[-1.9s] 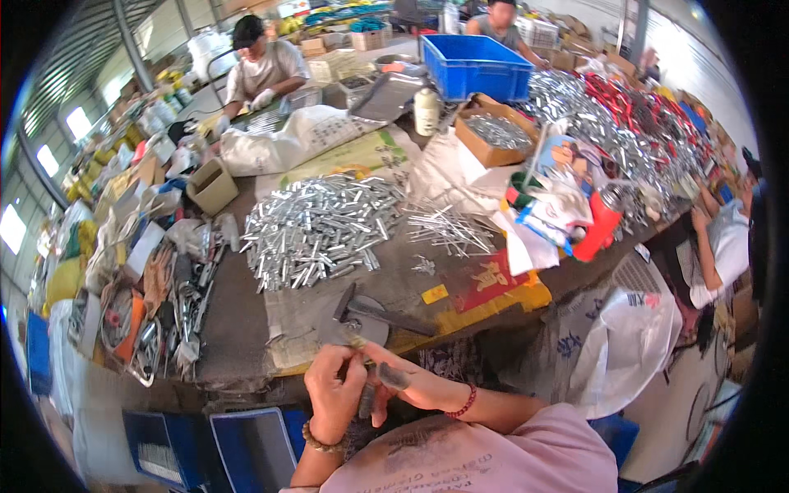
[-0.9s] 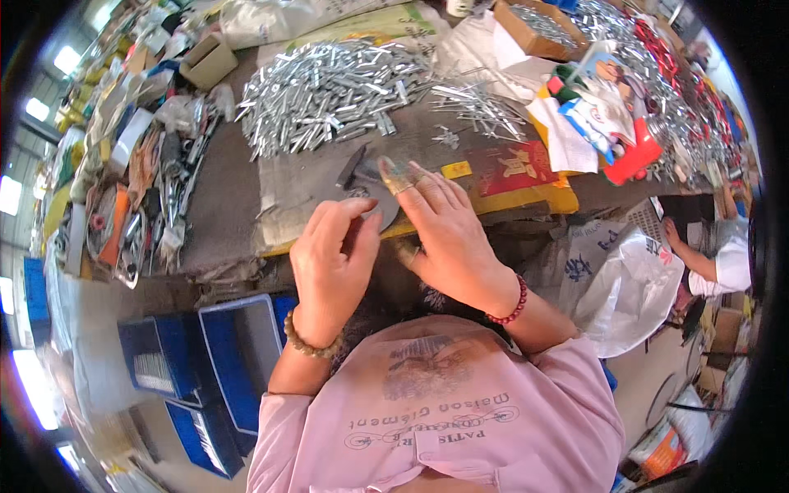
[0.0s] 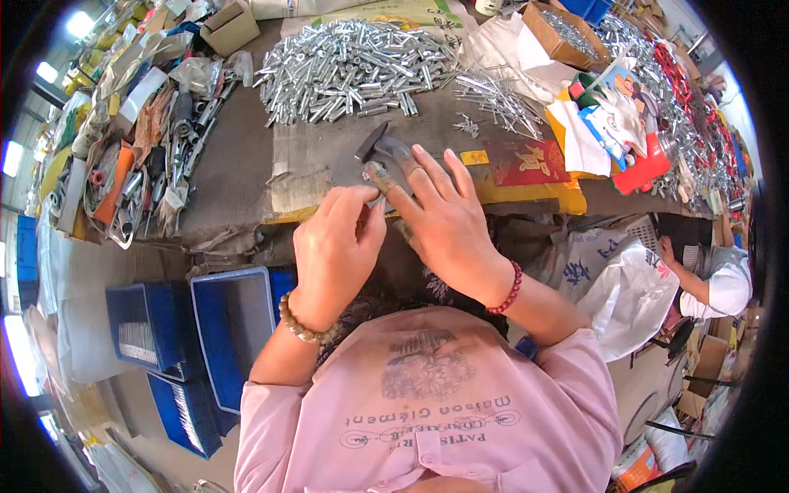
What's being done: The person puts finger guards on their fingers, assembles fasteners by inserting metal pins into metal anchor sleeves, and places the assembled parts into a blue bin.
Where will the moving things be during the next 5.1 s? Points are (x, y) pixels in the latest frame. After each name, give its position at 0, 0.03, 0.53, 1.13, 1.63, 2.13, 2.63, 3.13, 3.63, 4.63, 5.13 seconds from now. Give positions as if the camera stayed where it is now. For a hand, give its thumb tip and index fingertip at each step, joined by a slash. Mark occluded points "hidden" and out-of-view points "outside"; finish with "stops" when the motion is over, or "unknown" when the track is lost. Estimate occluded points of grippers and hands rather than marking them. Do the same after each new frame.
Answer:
left hand: (371, 207)/(371, 199) (372, 207)/(372, 200) (365, 215)/(366, 214) (379, 215)/(374, 204) (379, 212)/(379, 204) (382, 210)/(385, 206) (385, 202)/(382, 188) (375, 208)/(378, 198) (369, 211)/(371, 203) (370, 225)/(368, 217) (357, 235)/(355, 235)
right hand: (411, 213)/(382, 173) (410, 213)/(381, 175) (400, 224)/(385, 195) (418, 241)/(368, 180) (382, 269)/(380, 174) (447, 176)/(367, 172) (444, 167)/(369, 157) unknown

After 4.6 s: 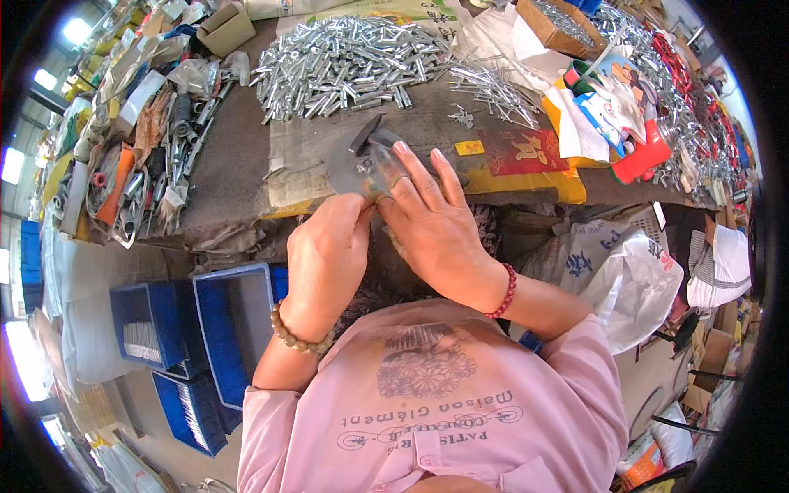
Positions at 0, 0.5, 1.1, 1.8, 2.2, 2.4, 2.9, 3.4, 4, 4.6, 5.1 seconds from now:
silver metal anchor sleeve: hidden hidden hidden hidden hidden hidden (352, 97) (356, 187) stops
thin metal pin: hidden hidden hidden hidden hidden hidden (461, 142) (384, 184) (377, 185) (394, 184) (395, 183)
left hand: (365, 215)/(363, 206) (352, 225)/(350, 225) (332, 206)/(366, 220) (333, 193)/(345, 169) (340, 136)/(346, 125) (358, 103)/(361, 90) (355, 107)/(358, 93) (345, 193)/(344, 180) (350, 198)/(350, 185) stops
right hand: (396, 225)/(380, 196) (381, 226)/(363, 201) (372, 271)/(341, 232) (479, 160)/(479, 146) (524, 132)/(525, 125) (531, 137)/(530, 127) (482, 155)/(478, 147) (406, 189)/(404, 184) (402, 186)/(399, 185) (457, 141)/(458, 131) (458, 129)/(454, 119)

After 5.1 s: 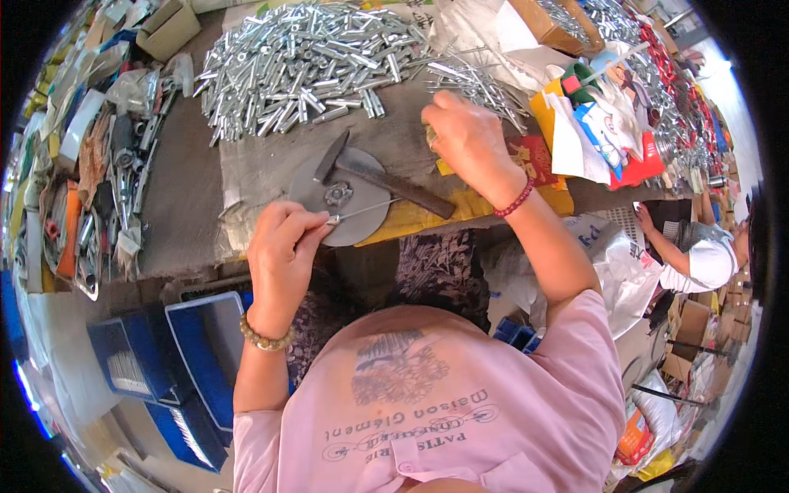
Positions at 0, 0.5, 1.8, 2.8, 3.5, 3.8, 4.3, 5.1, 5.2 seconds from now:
small hammer with dark handle: (377, 177) (377, 177) (375, 192) (372, 214) (369, 183) (413, 189) stops
silver metal anchor sleeve: (325, 222) (328, 220) (327, 219) (327, 218) (330, 228) (330, 230) (327, 237) (232, 284) (228, 293)
thin metal pin: (369, 208) hidden (360, 209) (379, 204) (368, 219) (363, 235) (356, 261) (263, 318) (258, 324)
left hand: (321, 228)/(317, 219) (324, 226)/(321, 215) (324, 224)/(322, 215) (323, 222)/(322, 212) (325, 229)/(323, 215) (323, 231)/(323, 213) (325, 241)/(303, 211) (221, 290)/(204, 262) (213, 296)/(199, 271)
right hand: (436, 136)/(431, 125) (357, 211)/(355, 200) (423, 221)/(398, 184) (419, 245)/(381, 217) (409, 212)/(388, 186) (397, 240)/(396, 232) (385, 276)/(387, 268) (316, 368)/(313, 351) (318, 374)/(315, 357)

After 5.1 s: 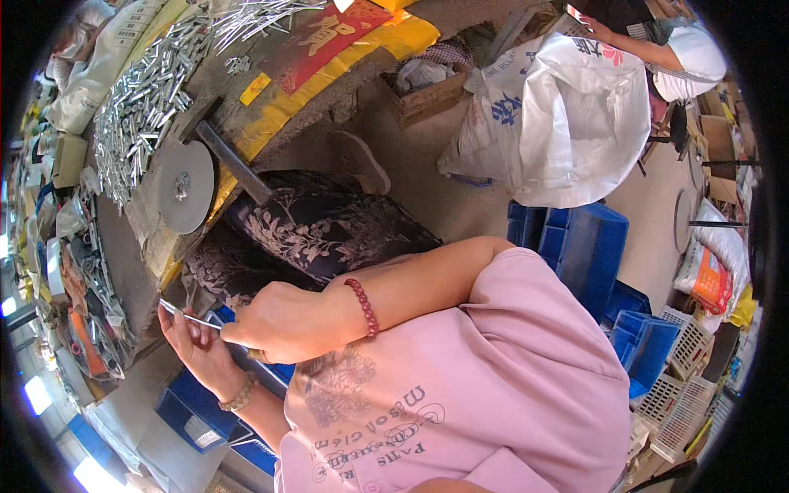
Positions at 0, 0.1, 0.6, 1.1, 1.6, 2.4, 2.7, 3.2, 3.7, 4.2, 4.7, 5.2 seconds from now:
silver metal anchor sleeve: (170, 308) (175, 317) (212, 355) (242, 334) (232, 334) (211, 334) hidden hidden hidden hidden hidden hidden
thin metal pin: (203, 323) (207, 330) (236, 350) (255, 323) (242, 324) (217, 327) hidden hidden hidden hidden hidden hidden
silver metal anchor sleeve: hidden hidden hidden hidden hidden hidden hidden hidden (170, 137) (186, 216) (193, 213) (194, 212)
thin metal pin: hidden hidden hidden hidden hidden hidden hidden hidden hidden hidden (214, 156) (201, 196)
blue plastic bin with pale rim: (253, 376) (253, 376) (253, 376) (253, 376) (253, 376) (246, 373) (248, 370) (183, 373) stops
left hand: (175, 317)/(160, 303) (179, 325)/(166, 312) (215, 353)/(209, 353) (240, 331)/(240, 336) (237, 321)/(237, 328) (262, 323)/(239, 311) (269, 327)/(243, 317) (147, 233)/(142, 220) (167, 147)/(164, 145) (188, 223)/(180, 219) (192, 223)/(184, 214) (192, 223)/(185, 214)
right hand: (262, 349)/(249, 334) (267, 355)/(254, 338) (264, 262)/(244, 257) (281, 219)/(282, 216) (280, 226)/(276, 226) (270, 245)/(264, 246) (274, 259)/(263, 260) (252, 277)/(239, 274) (278, 60)/(270, 50) (279, 26)/(274, 24) (237, 149)/(221, 153) (221, 180)/(214, 180)

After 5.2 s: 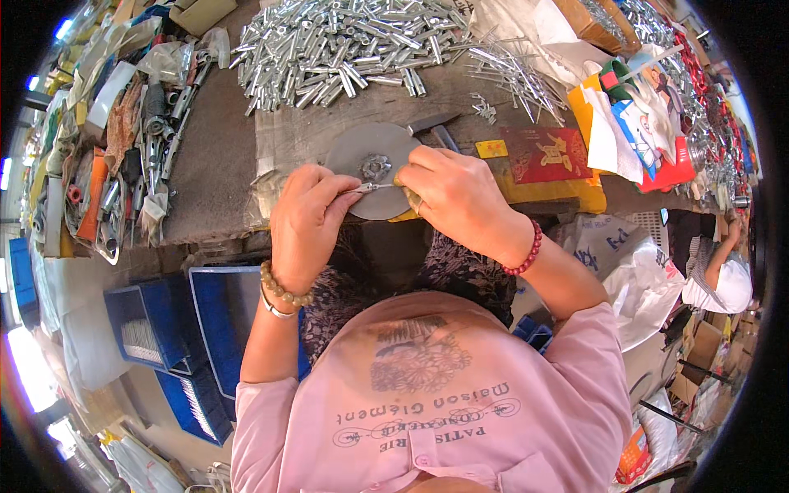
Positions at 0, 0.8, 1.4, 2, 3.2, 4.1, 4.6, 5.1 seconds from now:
small hammer with dark handle: (443, 136) (443, 136) (443, 136) (443, 136) (457, 149) (408, 153) (437, 153) (437, 153)
silver metal anchor sleeve: (359, 189) (356, 191) (358, 191) (364, 188) (364, 188) (364, 192) (362, 195) (323, 203)
thin metal pin: (386, 186) (401, 181) (401, 182) hidden (403, 180) (401, 185) (391, 231) (354, 256)
left hand: (348, 196)/(349, 183) (348, 199)/(348, 189) (348, 197)/(348, 187) (352, 195)/(354, 183) (353, 194)/(353, 183) (350, 199)/(351, 185) (345, 211)/(337, 180) (322, 228)/(293, 193)
right hand: (415, 190)/(415, 187) (503, 128)/(507, 119) (503, 122)/(508, 117) (386, 185)/(388, 178) (470, 181)/(456, 135) (441, 183)/(416, 153) (404, 255)/(405, 234) (392, 258)/(379, 223)

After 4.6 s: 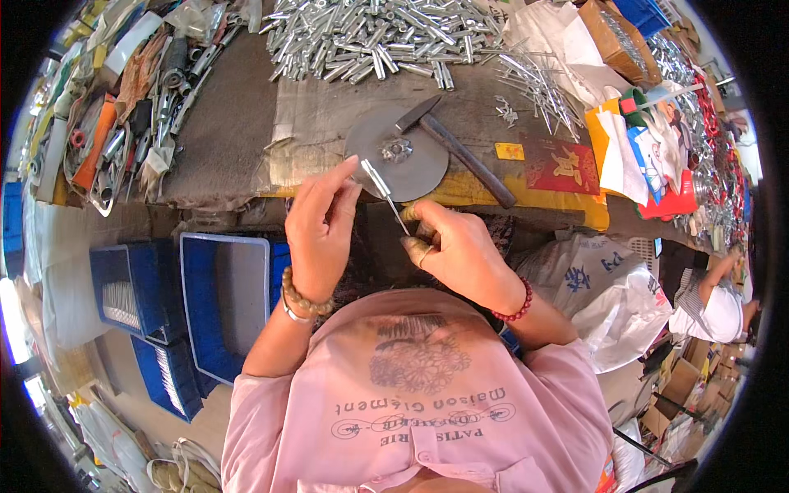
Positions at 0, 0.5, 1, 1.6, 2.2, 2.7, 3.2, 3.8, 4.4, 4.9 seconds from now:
silver metal anchor sleeve: (375, 177) (334, 180) (240, 256) hidden hidden hidden hidden hidden hidden hidden
thin metal pin: (399, 218) (358, 238) (262, 263) hidden hidden hidden hidden hidden hidden hidden
silver metal anchor sleeve: hidden hidden hidden hidden (348, 82) (341, 99) (337, 127) (368, 174) stops
thin metal pin: hidden hidden hidden hidden hidden hidden (482, 115) (405, 175) (400, 174) (394, 177)
left hand: (356, 191)/(354, 158) (331, 204)/(305, 167) (242, 254)/(233, 257) (225, 238)/(228, 245) (344, 88)/(343, 72) (331, 105)/(333, 93) (330, 128)/(339, 103) (362, 181)/(363, 166) (364, 181)/(364, 168) (365, 187)/(365, 173)
right hand: (409, 244)/(413, 223) (397, 245)/(389, 207) (449, 189)/(442, 161) (450, 199)/(439, 172) (434, 219)/(427, 194) (540, 132)/(542, 122) (500, 137)/(500, 123) (435, 188)/(435, 183) (428, 183)/(425, 177) (419, 181)/(421, 174)

